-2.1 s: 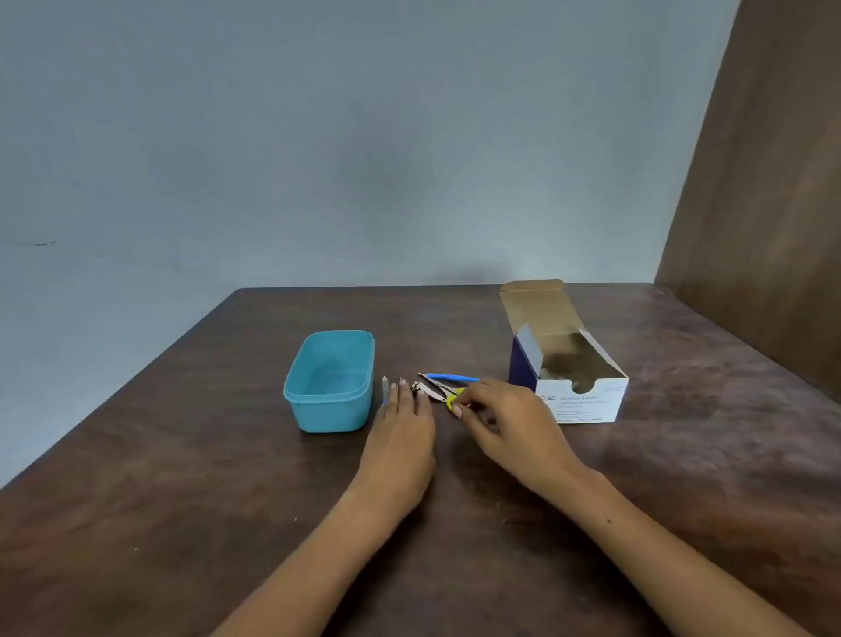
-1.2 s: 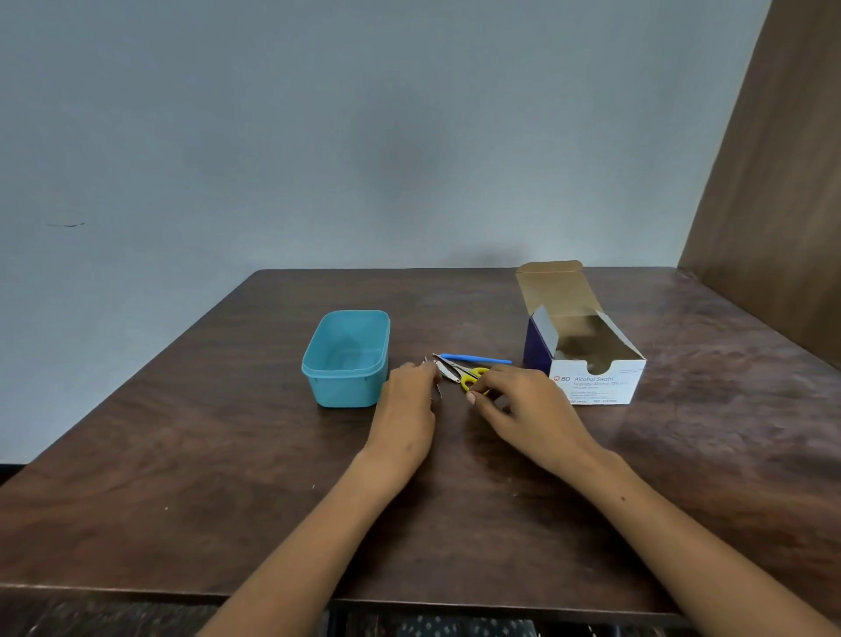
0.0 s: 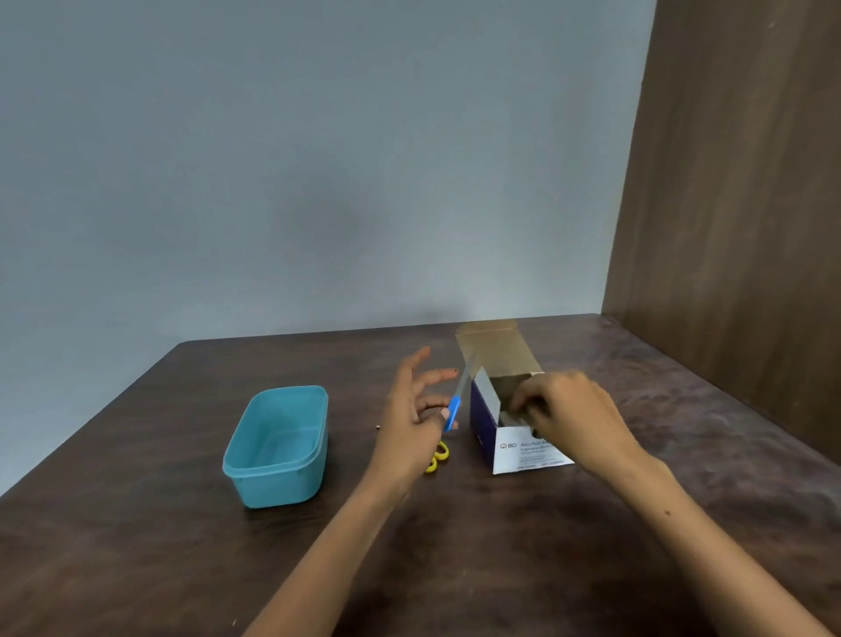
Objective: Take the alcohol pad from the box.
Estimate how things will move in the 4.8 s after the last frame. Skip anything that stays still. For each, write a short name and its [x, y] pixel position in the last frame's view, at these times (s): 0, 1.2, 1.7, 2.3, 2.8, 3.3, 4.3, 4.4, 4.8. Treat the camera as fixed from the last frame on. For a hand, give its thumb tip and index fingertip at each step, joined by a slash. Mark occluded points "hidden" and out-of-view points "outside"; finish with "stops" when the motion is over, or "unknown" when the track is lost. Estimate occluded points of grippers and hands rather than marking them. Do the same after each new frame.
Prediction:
white alcohol pad: hidden [511, 398] [509, 399] [513, 392] [516, 389] [520, 398] [529, 384] [527, 381] [512, 368]
left hand: [438, 413]/[434, 349] [431, 422]/[418, 368] [431, 421]/[417, 370] [434, 424]/[424, 373] [434, 425]/[424, 374] [434, 426]/[422, 374] [432, 421]/[418, 372] stops
right hand: [536, 402]/[506, 409] [529, 383]/[510, 385] [514, 394]/[509, 379] [518, 384]/[519, 381] [514, 392]/[514, 375] [518, 386]/[529, 377] [520, 411]/[518, 374] [516, 409]/[517, 371] [510, 367]/[505, 362]

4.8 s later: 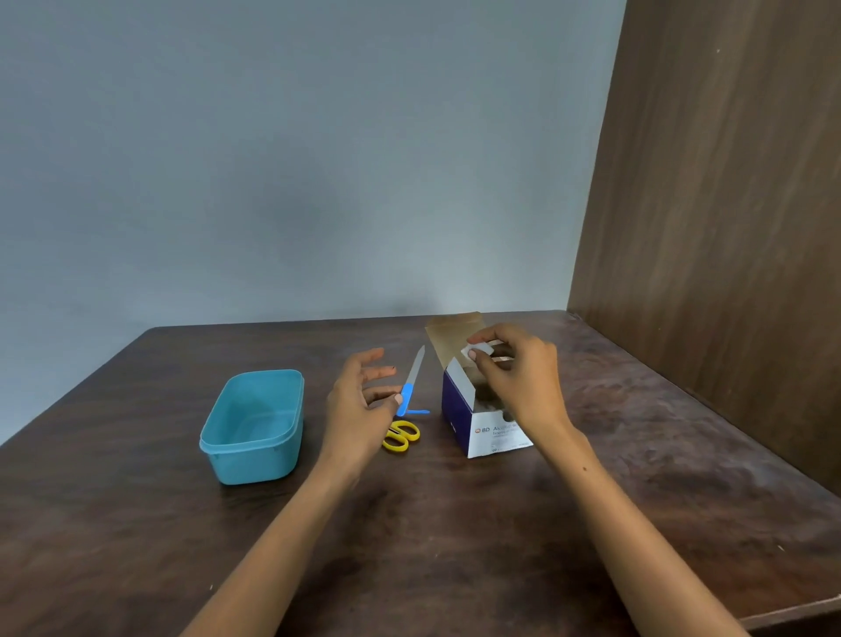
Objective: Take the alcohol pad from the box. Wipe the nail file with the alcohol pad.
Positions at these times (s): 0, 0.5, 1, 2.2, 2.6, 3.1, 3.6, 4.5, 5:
nail file with blue handle: [411, 380] [374, 378] [375, 372] [387, 370] [385, 370] [385, 372] [374, 392] [368, 390] [364, 387]
white alcohol pad: [477, 352] [385, 382] [377, 389] [388, 386] [379, 389] [383, 392] [386, 413] [381, 406] [380, 410]
left hand: [395, 399]/[384, 351] [360, 399]/[348, 354] [363, 397]/[332, 340] [388, 413]/[385, 391] [379, 403]/[382, 381] [385, 414]/[362, 394] [379, 394]/[381, 391] [375, 390]/[385, 395] [370, 387]/[380, 394]
right hand: [476, 351]/[471, 346] [385, 384]/[391, 367] [372, 388]/[383, 375] [380, 394]/[405, 392] [377, 396]/[378, 390] [375, 399]/[373, 398] [378, 410]/[374, 421] [371, 415]/[371, 415] [370, 418]/[369, 417]

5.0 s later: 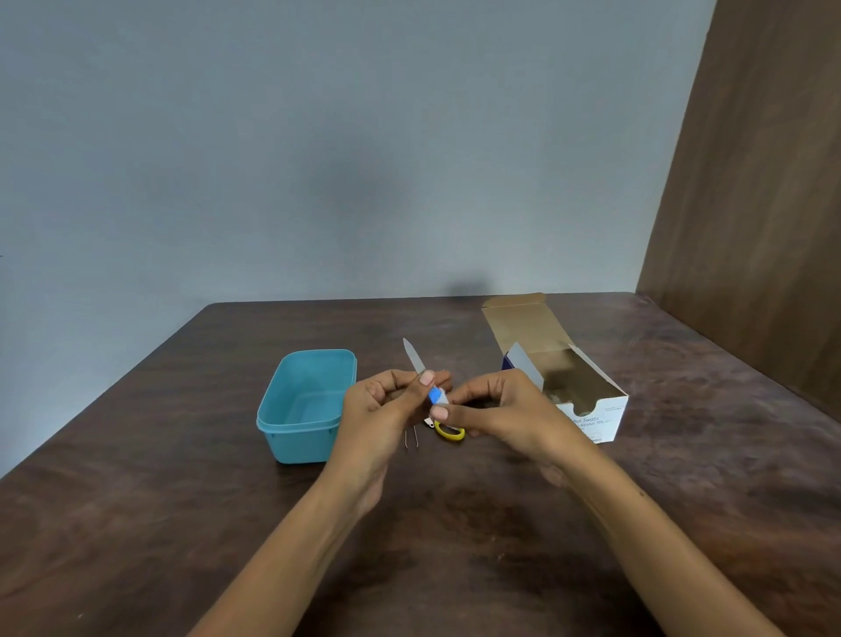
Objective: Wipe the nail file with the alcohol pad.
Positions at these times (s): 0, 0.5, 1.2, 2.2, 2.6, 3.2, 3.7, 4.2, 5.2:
nail file with blue handle: [423, 374] [429, 380] [425, 375] [415, 371] [416, 373] [433, 388] [420, 378] [435, 390] [458, 371]
white alcohol pad: [442, 401] [440, 398] [439, 403] [439, 397] [439, 402] [442, 405] [439, 411] [441, 405] [455, 383]
left hand: [430, 375]/[440, 383] [436, 379]/[447, 382] [429, 373]/[437, 376] [420, 368]/[428, 379] [423, 373]/[431, 382] [435, 385]/[442, 394] [424, 372]/[432, 381] [438, 387]/[446, 401] [456, 411]/[463, 408]
right hand: [431, 409]/[430, 407] [427, 404]/[424, 415] [428, 414]/[429, 409] [429, 411]/[428, 406] [428, 408]/[427, 412] [431, 409]/[427, 414] [427, 421]/[430, 418] [430, 414]/[430, 413] [449, 380]/[452, 380]

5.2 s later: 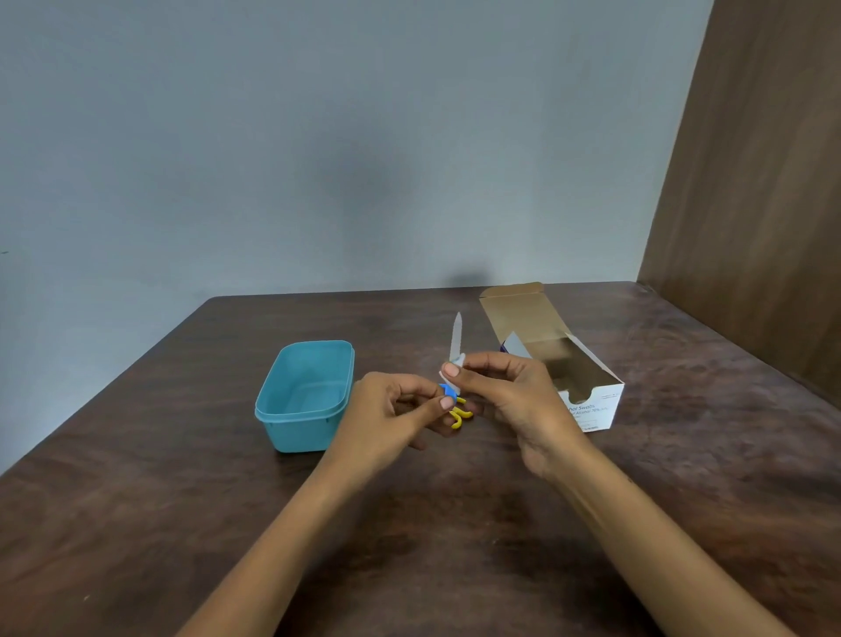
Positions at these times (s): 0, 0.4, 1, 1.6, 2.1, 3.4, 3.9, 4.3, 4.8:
nail file with blue handle: [453, 360] [455, 361] [457, 358] [438, 352] [441, 361] [442, 370] [442, 369] [437, 368] [443, 372]
white alcohol pad: [451, 372] [451, 363] [449, 360] [487, 334] [435, 365] [476, 342] [443, 366] [433, 368] [458, 359]
left hand: [451, 399]/[459, 396] [446, 385]/[444, 395] [436, 376]/[444, 372] [422, 363]/[430, 364] [428, 371]/[436, 371] [428, 380]/[436, 379] [426, 381]/[437, 380] [425, 376]/[434, 377] [425, 383]/[437, 380]
right hand: [444, 369]/[448, 368] [444, 369]/[473, 351] [452, 362]/[476, 344] [490, 335]/[500, 322] [446, 364]/[436, 357] [485, 344]/[479, 344] [455, 364]/[447, 362] [446, 368]/[438, 364] [468, 358]/[459, 356]

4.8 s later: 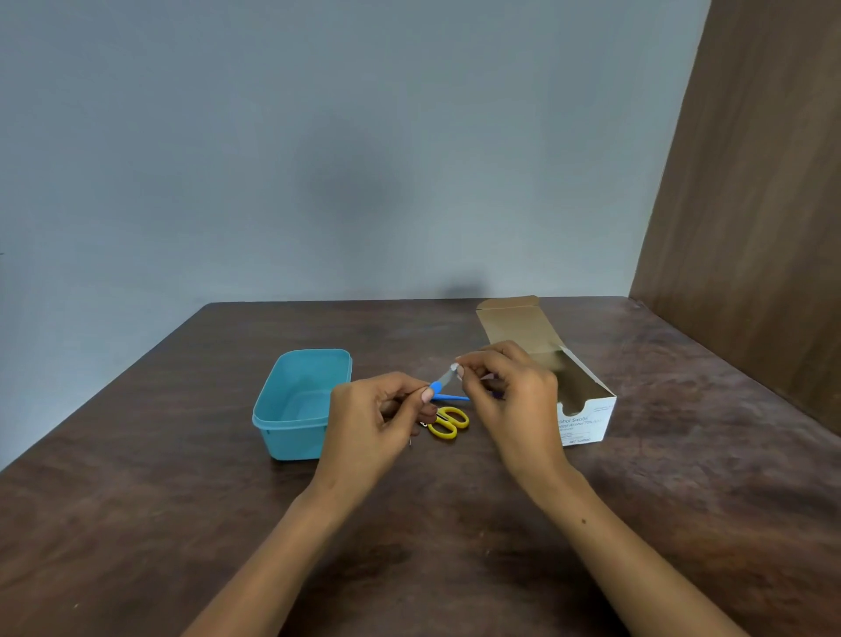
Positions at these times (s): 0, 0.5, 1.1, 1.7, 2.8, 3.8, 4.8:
nail file with blue handle: [442, 382] [439, 375] [438, 373] [440, 376] [441, 383] [443, 386] [313, 367]
white alcohol pad: [456, 369] [474, 359] [479, 355] [442, 378] [441, 381] [467, 366] [447, 387]
left hand: [424, 392]/[435, 390] [417, 384]/[429, 377] [426, 388]/[430, 388] [433, 397]/[446, 389] [430, 398]/[445, 391] [427, 401]/[441, 395] [306, 368]/[311, 381]
right hand: [466, 368]/[458, 366] [481, 355]/[475, 348] [485, 348]/[483, 343] [450, 377]/[445, 374] [449, 382]/[444, 380] [475, 363]/[469, 360] [449, 384]/[447, 382]

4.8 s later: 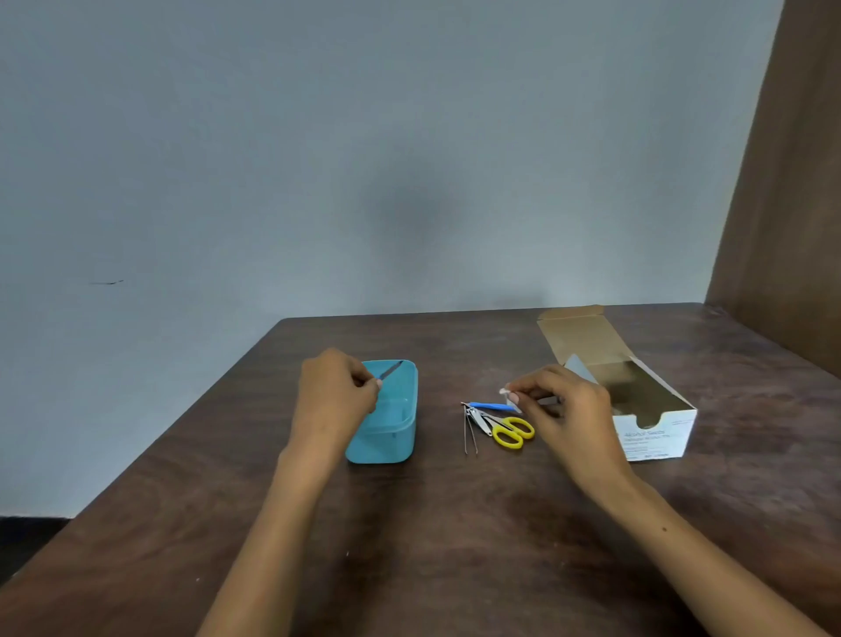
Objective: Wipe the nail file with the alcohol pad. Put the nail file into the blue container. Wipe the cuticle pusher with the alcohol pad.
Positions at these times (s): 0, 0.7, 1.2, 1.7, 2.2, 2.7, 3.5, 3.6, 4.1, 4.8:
nail file with blue handle: [381, 377] [374, 418] stops
white alcohol pad: [509, 397] [510, 396] [515, 390] [513, 394] [514, 394] [506, 393] [505, 390] [503, 388] [495, 396] [492, 390]
tweezer-like metal cuticle pusher: [469, 432] [469, 432] [469, 431] [476, 422] [508, 398] [510, 389] [512, 384] [513, 383] [508, 384] [507, 378]
left hand: [374, 378]/[378, 390] [456, 400]/[467, 404] [457, 429]/[460, 435] [452, 431]/[464, 428] [491, 415]/[490, 406] [497, 405]/[494, 401] [499, 414]/[498, 394] [498, 412]/[493, 396] [486, 409]/[467, 402] [487, 402]/[463, 402]
right hand: [511, 394]/[509, 391] [512, 392]/[514, 391] [510, 400]/[514, 393] [522, 389]/[525, 381] [510, 397]/[520, 378] [504, 398]/[527, 399] [502, 396]/[519, 383] [502, 399]/[524, 380] [491, 408]/[540, 375] [492, 404]/[535, 365]

